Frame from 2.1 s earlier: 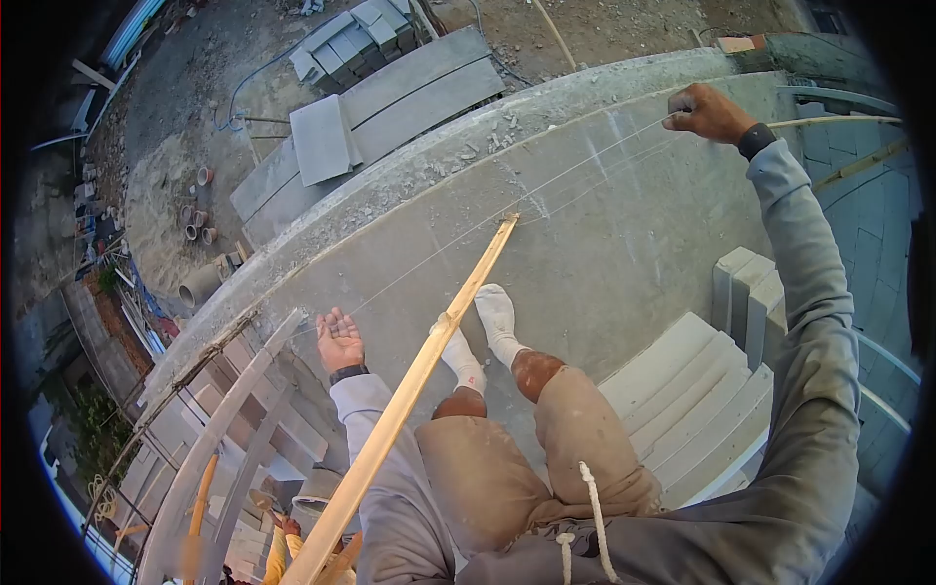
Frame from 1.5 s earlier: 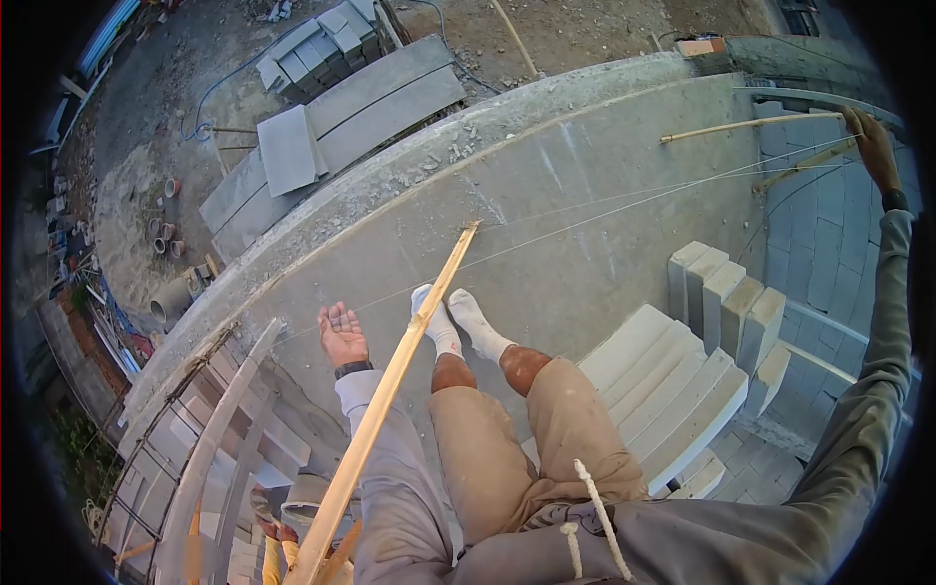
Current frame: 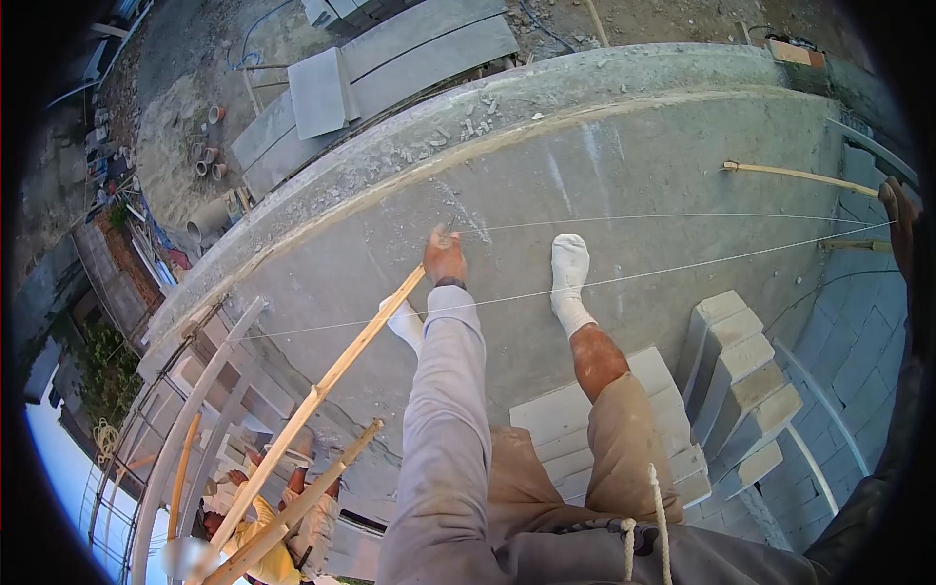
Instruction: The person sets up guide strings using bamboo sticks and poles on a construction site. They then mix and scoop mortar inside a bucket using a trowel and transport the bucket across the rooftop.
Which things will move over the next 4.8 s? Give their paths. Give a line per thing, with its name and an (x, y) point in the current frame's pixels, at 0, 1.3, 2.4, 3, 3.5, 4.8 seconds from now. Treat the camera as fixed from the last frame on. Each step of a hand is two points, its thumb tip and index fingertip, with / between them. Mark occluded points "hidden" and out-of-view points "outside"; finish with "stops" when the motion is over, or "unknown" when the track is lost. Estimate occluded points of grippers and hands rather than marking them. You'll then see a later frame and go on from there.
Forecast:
thin white guide string: (570, 288) hidden hidden (878, 142) (869, 126) (855, 134)

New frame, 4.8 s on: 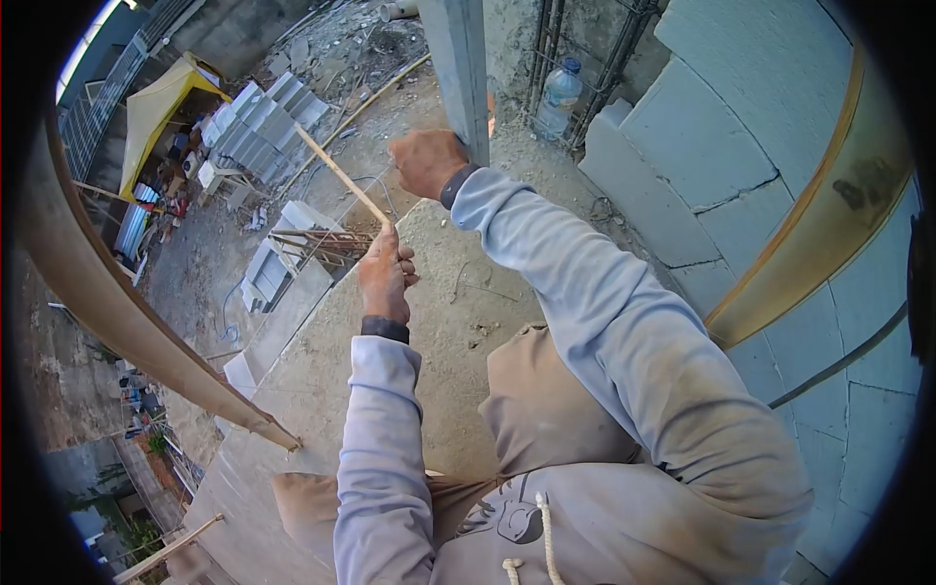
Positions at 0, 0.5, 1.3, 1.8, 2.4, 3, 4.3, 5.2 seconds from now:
thin white guide string: (389, 205) (398, 180) (450, 145) (452, 152) (454, 156) (422, 201) (409, 206) (420, 211)
left hand: (385, 226)/(397, 225) (383, 173)/(392, 173) (437, 139)/(444, 143) (441, 145)/(445, 147) (442, 159)/(451, 162) (410, 215)/(418, 215) (391, 217)/(408, 215) (401, 226)/(413, 223)
right hand: (406, 167)/(408, 164) (410, 180)/(415, 173) (457, 131)/(449, 138) (472, 135)/(478, 145) (516, 109)/(524, 106) (537, 111)/(533, 105) (527, 91)/(544, 93) (537, 100)/(553, 101)

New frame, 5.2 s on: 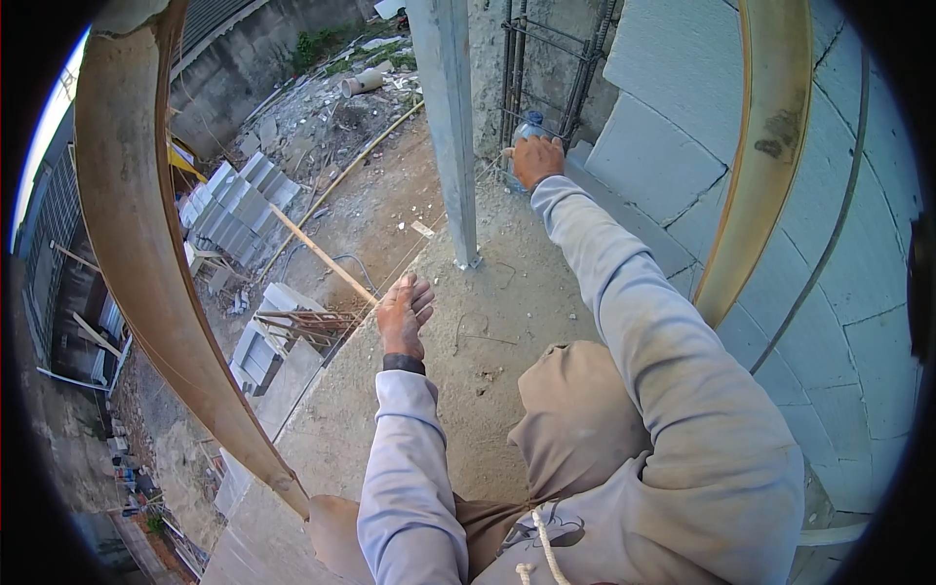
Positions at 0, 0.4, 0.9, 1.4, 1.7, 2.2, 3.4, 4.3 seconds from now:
thin white guide string: (418, 266) (414, 272) (417, 277) (412, 282) (414, 283) (412, 282) (409, 287) (427, 282)
right hand: (510, 153)/(523, 153) (513, 151)/(527, 152) (510, 152)/(527, 150) (502, 156)/(521, 154) (504, 151)/(520, 151) (502, 153)/(522, 155) (518, 158)/(535, 164) (481, 273)/(497, 288)

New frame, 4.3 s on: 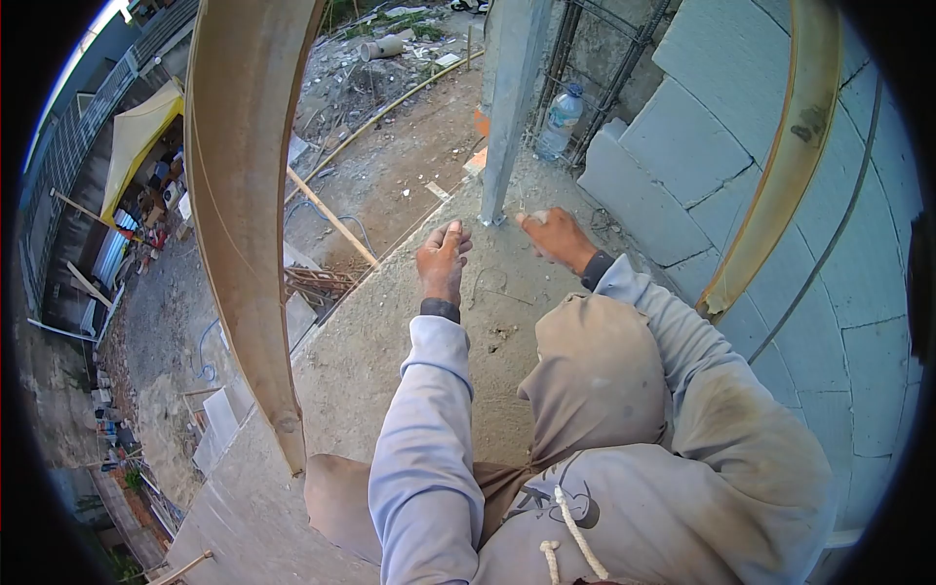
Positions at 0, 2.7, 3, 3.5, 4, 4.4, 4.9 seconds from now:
thin white guide string: (462, 224) hidden (459, 196) (476, 172) (457, 174) (449, 166) (462, 155)

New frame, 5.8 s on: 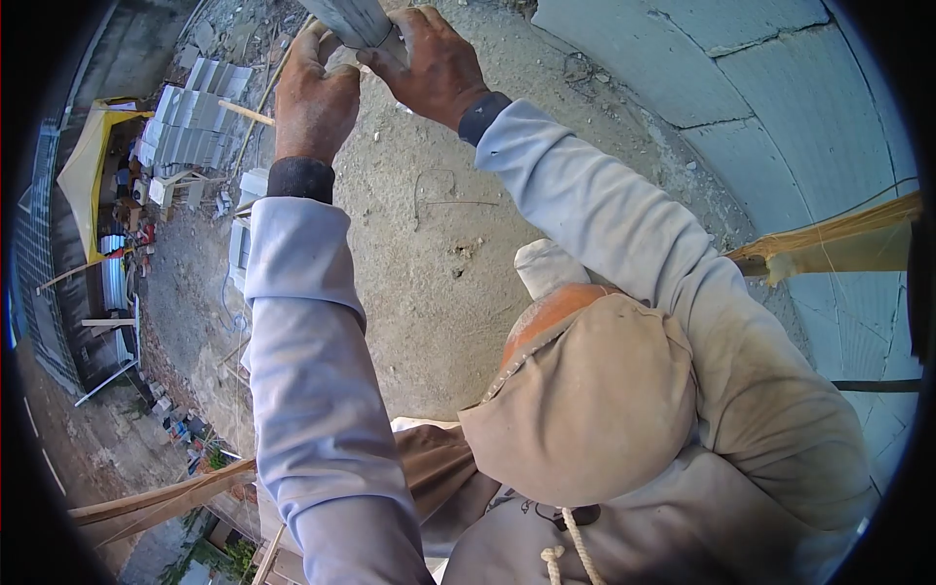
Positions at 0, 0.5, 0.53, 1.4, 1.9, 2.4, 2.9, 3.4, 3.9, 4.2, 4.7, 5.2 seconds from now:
thin white guide string: (339, 45) (341, 50) (338, 48) (269, 249) (260, 344) (260, 344) hidden hidden hidden hidden hidden hidden
left hand: (348, 58)/(335, 21) (324, 72)/(308, 35) (318, 75)/(303, 38) (488, 256)/(484, 228) (422, 292)/(429, 273) (355, 498)/(360, 470) outside outside outside outside outside outside
right hand: (364, 61)/(397, 21) (371, 67)/(401, 19) (374, 67)/(403, 19) (428, 112)/(432, 78) (495, 222)/(461, 196) (592, 268)/(621, 233) outside outside (198, 579)/(189, 563) outside outside outside

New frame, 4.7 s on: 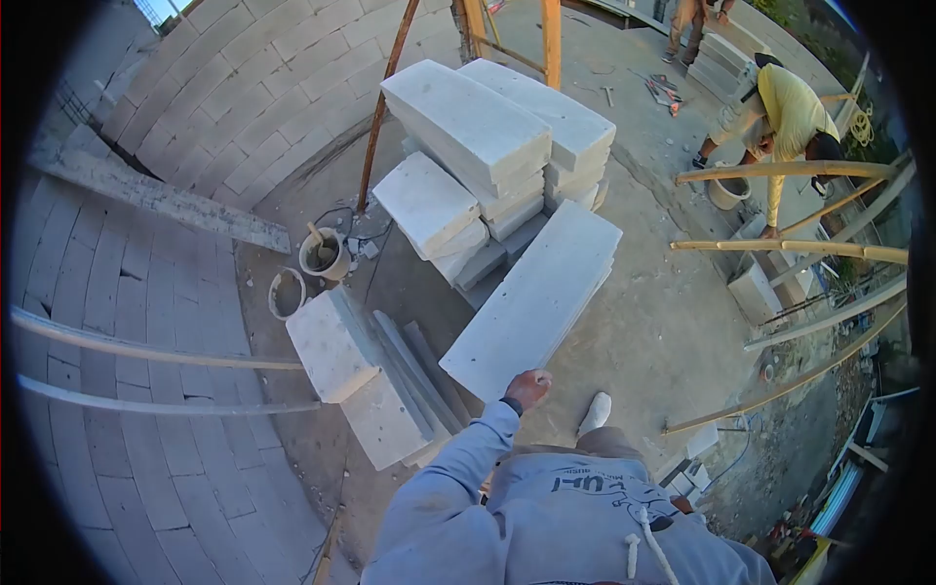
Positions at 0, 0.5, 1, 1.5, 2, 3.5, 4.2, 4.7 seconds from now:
left hand: (549, 382)/(548, 378) (621, 298)/(617, 299) (617, 166)/(612, 168) (626, 106)/(619, 111) (568, 59)/(564, 65) (454, 54)/(454, 57) (462, 47)/(463, 49) (493, 13)/(493, 17)
right hand: (664, 493)/(664, 500) (729, 254)/(728, 260) (735, 284)/(740, 293) (694, 146)/(698, 153) (689, 149)/(695, 154) (508, 41)/(511, 47) outside outside

